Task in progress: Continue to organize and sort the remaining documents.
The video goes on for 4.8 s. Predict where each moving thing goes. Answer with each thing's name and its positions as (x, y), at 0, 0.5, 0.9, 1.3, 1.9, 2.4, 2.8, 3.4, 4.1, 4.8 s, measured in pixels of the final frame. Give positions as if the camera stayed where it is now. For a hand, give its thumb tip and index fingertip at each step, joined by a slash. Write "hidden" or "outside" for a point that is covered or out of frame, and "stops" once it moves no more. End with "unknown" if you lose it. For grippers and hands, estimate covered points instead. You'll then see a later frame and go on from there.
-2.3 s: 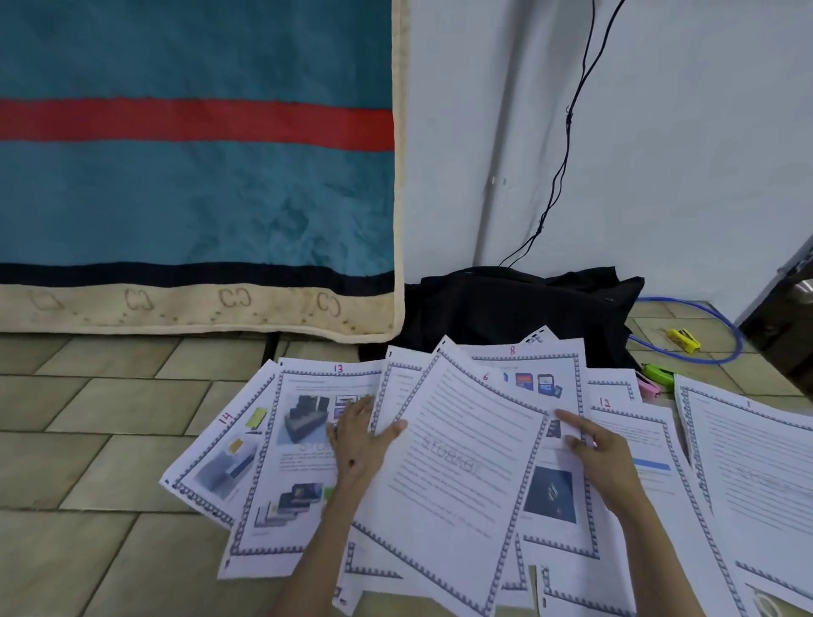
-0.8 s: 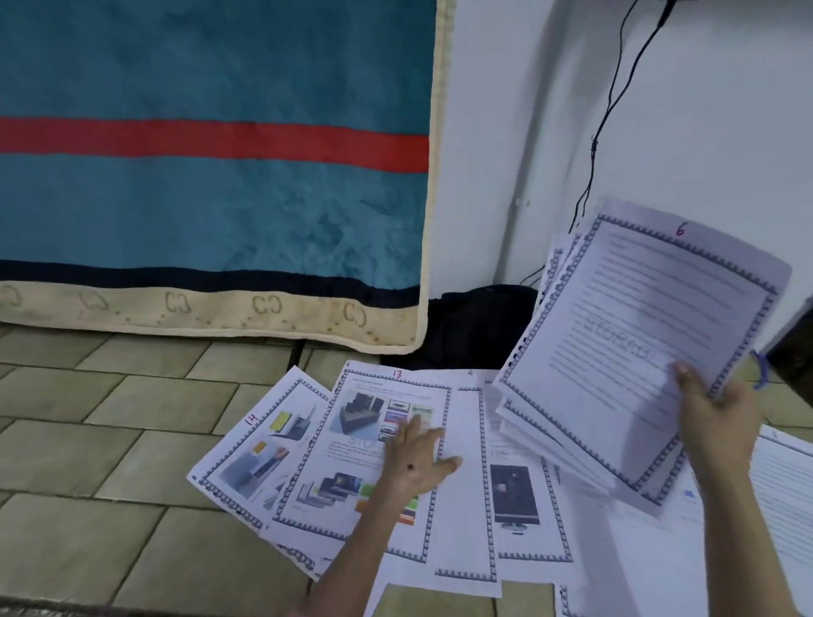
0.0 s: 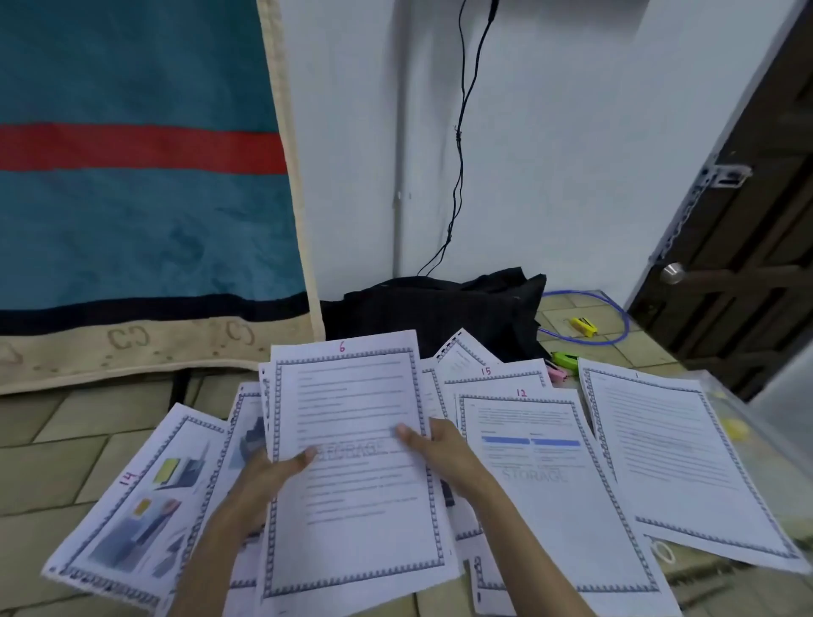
stack of printed pages topped by page 6: (353, 471) (347, 468) (356, 462) (354, 432) (340, 422) (337, 425) (303, 476) (295, 489) (297, 482) (295, 491)
page 9 with monitor picture: (436, 401) (439, 437) (512, 326) (474, 347) (382, 429) stops
page 12 with blue table: (549, 490) (549, 490) (549, 490) (549, 490) (538, 487) (504, 475) (501, 473) (523, 478) (495, 461) (473, 468)
page 15 with blue pictures: (498, 379) (498, 379) (498, 379) (498, 379) (498, 379) (451, 369) (434, 405) (428, 417) (475, 363) (446, 373)
text page 11: (462, 352) (462, 352) (462, 352) (462, 352) (462, 352) (504, 353) (487, 345) (476, 346) (414, 414) (407, 410)
left hand: (326, 442)/(311, 426) (310, 446)/(282, 423) (320, 444)/(314, 423) (310, 422)/(315, 409) (306, 416)/(309, 402) (306, 414)/(311, 398) (262, 454)/(263, 447) (253, 468)/(236, 460) (256, 465)/(246, 459) (255, 469)/(246, 460)
right hand: (395, 424)/(395, 440) (450, 401)/(446, 408) (578, 326)/(579, 320) (538, 331)/(533, 324) (457, 449)/(476, 430) (448, 447)/(454, 420) (506, 445)/(558, 419) (554, 424)/(562, 422) (545, 426)/(564, 431) (524, 433)/(532, 431)

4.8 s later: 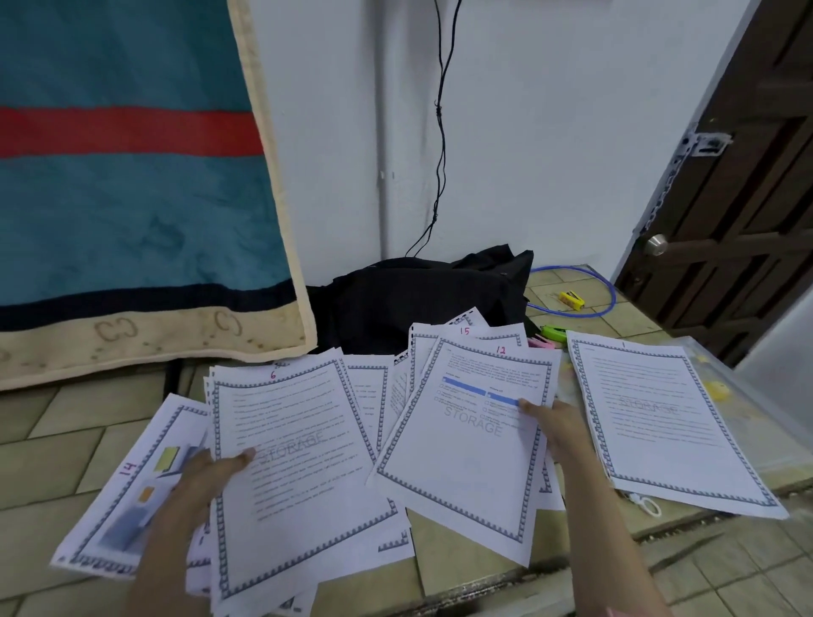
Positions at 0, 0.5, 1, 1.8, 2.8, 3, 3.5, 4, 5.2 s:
stack of printed pages topped by page 6: (295, 471) (301, 471) (290, 472) (280, 487) (357, 376) (455, 422) (464, 433) (463, 437) (461, 430)
mostly blank page 10: hidden hidden hidden hidden hidden (372, 531) (372, 531) (352, 458) (358, 293)
page 12 with blue table: (467, 439) (547, 351) (453, 413) (516, 368) stops
page 15 with blue pictures: (438, 350) (480, 257) (376, 359) (431, 329) stops
text page 11: (401, 388) (444, 373) (429, 531) hidden hidden hidden hidden hidden hidden
page 13 with colourful pictures: (258, 497) (258, 497) (258, 497) (258, 497) (258, 497) (278, 462) (239, 480) (247, 456) (247, 456)
left hand: (254, 451)/(245, 444) (256, 454)/(249, 445) (256, 457)/(247, 451) (249, 459)/(235, 444) (298, 366)/(291, 360) (255, 440)/(228, 433) (170, 478)/(159, 481) (336, 393)/(323, 360) (412, 236)/(415, 225)
right hand: (516, 404)/(524, 402) (602, 309)/(594, 297) (490, 370)/(487, 362) (380, 426)/(365, 425) (384, 371)/(392, 362) (467, 402)/(476, 393) (480, 416)/(490, 404) (483, 423)/(487, 412) (477, 410)/(483, 411)

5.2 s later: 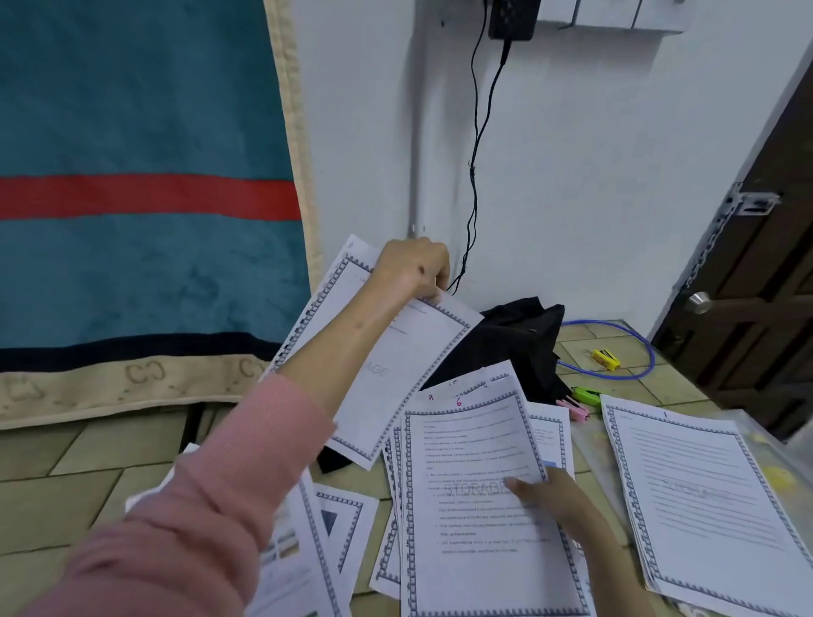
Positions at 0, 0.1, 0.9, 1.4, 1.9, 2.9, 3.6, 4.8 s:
stack of printed pages topped by page 6: (483, 502) (483, 504) (490, 484) (506, 423) (519, 406) (377, 521) (338, 450) (312, 465)
mostly blank page 10: (381, 356) (387, 355) (343, 514) (345, 563) (328, 565) hidden hidden hidden
left hand: (438, 297)/(443, 285) (446, 291)/(450, 280) (337, 377)/(336, 373) (331, 450)/(329, 449) (286, 427)/(295, 419) (315, 488)/(291, 498) (256, 442)/(258, 421) (273, 486)/(255, 483)
right hand: (501, 482)/(507, 482) (501, 483)/(507, 481) (507, 470)/(508, 467) (536, 402)/(539, 402) (545, 388)/(548, 381) (401, 502)/(410, 474) (372, 475)/(372, 444) (347, 486)/(354, 455)

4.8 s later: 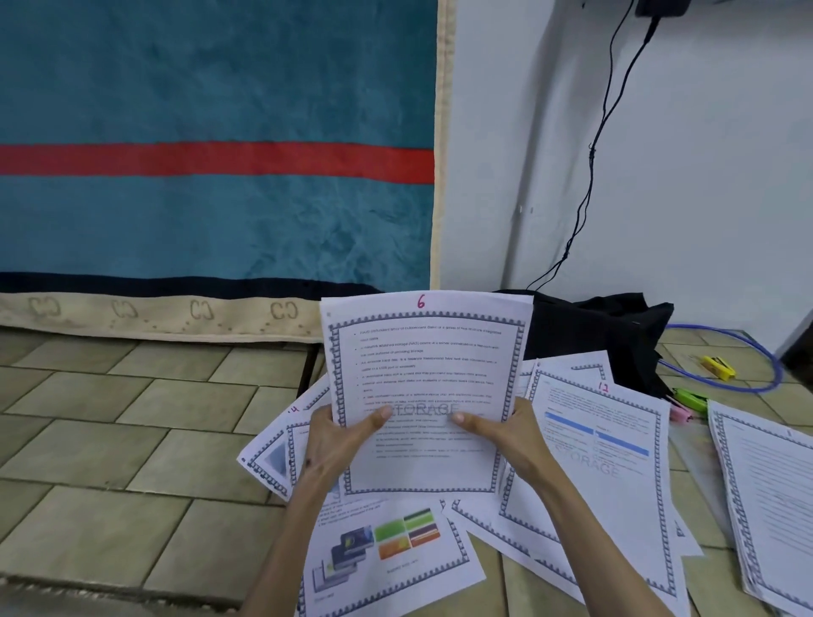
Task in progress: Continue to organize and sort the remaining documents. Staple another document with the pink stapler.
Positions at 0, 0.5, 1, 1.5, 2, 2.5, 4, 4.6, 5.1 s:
stack of printed pages topped by page 6: (423, 397) (417, 399) (422, 396) (539, 444) (602, 459) (603, 451) (610, 470) stops
pink stapler: (678, 412) (678, 412) (678, 412) (678, 412) (678, 412) (678, 412) (693, 321) (618, 318) (608, 320)
left hand: (390, 408)/(377, 401) (393, 424)/(372, 415) (395, 419)/(379, 410) (470, 301)/(490, 306) (549, 343)/(560, 355) (571, 374)/(571, 376) (581, 393)/(586, 394) (587, 387)/(586, 390) (594, 385)/(598, 386)
right hand: (452, 419)/(458, 396) (447, 423)/(456, 395) (455, 413)/(464, 394) (568, 452)/(563, 431) (645, 437)/(641, 423) (637, 435)/(637, 419) (694, 293)/(696, 309) (651, 269)/(606, 312) (643, 283)/(593, 321)

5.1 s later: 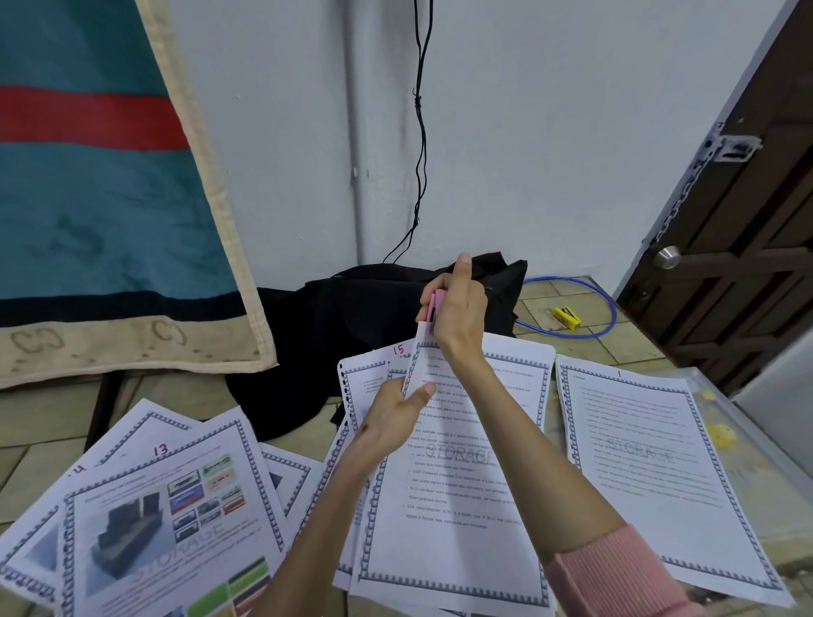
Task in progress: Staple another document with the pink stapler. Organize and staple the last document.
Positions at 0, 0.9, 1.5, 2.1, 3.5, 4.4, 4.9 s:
stack of printed pages topped by page 6: (455, 471) (461, 485) (462, 474) (442, 452) (675, 459) (619, 463) (619, 463)
page 12 with blue table: (511, 457) (511, 457) (511, 457) (511, 457) (511, 457) (443, 480) (432, 487)
text page 11: (342, 522) (342, 522) (342, 522) (342, 522) (342, 522) (342, 522) (325, 525)
pink stapler: (434, 305) (495, 315) (527, 320) (530, 372) (523, 371) stops
left hand: (433, 377)/(439, 374) (440, 386)/(432, 400) (421, 393)/(425, 392) (393, 378)/(395, 377) (620, 464)/(597, 429) (340, 455)/(316, 429) (342, 431)/(334, 427)
right hand: (469, 257)/(422, 307) (441, 258)/(446, 316) (527, 316)/(524, 315) (523, 368)/(527, 371) (625, 433)/(645, 413) (440, 434)/(456, 410) (453, 445)/(503, 402)

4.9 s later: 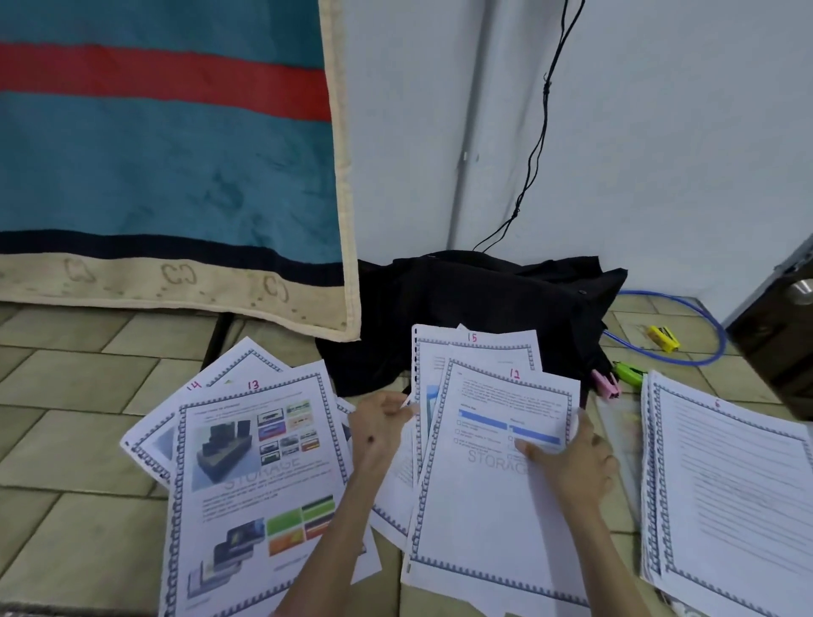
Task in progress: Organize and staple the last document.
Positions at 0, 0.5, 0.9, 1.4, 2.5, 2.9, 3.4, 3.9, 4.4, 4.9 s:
page 12 with blue table: (495, 477) (532, 494) (532, 494) (532, 494) (432, 584) (410, 584) (335, 522) (274, 472) (224, 431) hidden
page 15 with blue pictures: (438, 375) (438, 375) (438, 375) (438, 375) (438, 375) (413, 410) (380, 457) (413, 465) stops
text page 11: (396, 483) (396, 455) (375, 446) (245, 405) (448, 455) (424, 440) (506, 430) (412, 461) (311, 473) (166, 486)
page 13 with colourful pictures: (260, 490) (260, 490) (260, 490) (260, 490) (260, 490) (260, 490) (260, 490) (244, 502) (175, 511) hidden
left hand: (415, 404)/(407, 398) (368, 414)/(366, 398) (346, 396)/(344, 391) (197, 346)/(200, 341) (400, 412)/(399, 391) (390, 411)/(391, 384) (368, 406)/(360, 379) (247, 421)/(236, 403) (176, 416)/(182, 415) (121, 424)/(116, 416)
right hand: (520, 442)/(580, 411) (435, 441)/(453, 397) (442, 427)/(446, 394) (371, 412)/(380, 394) (507, 432)/(516, 415) (478, 403)/(487, 382) (553, 434)/(550, 423) (458, 431)/(461, 416) (368, 436)/(368, 422) (290, 411)/(286, 405)

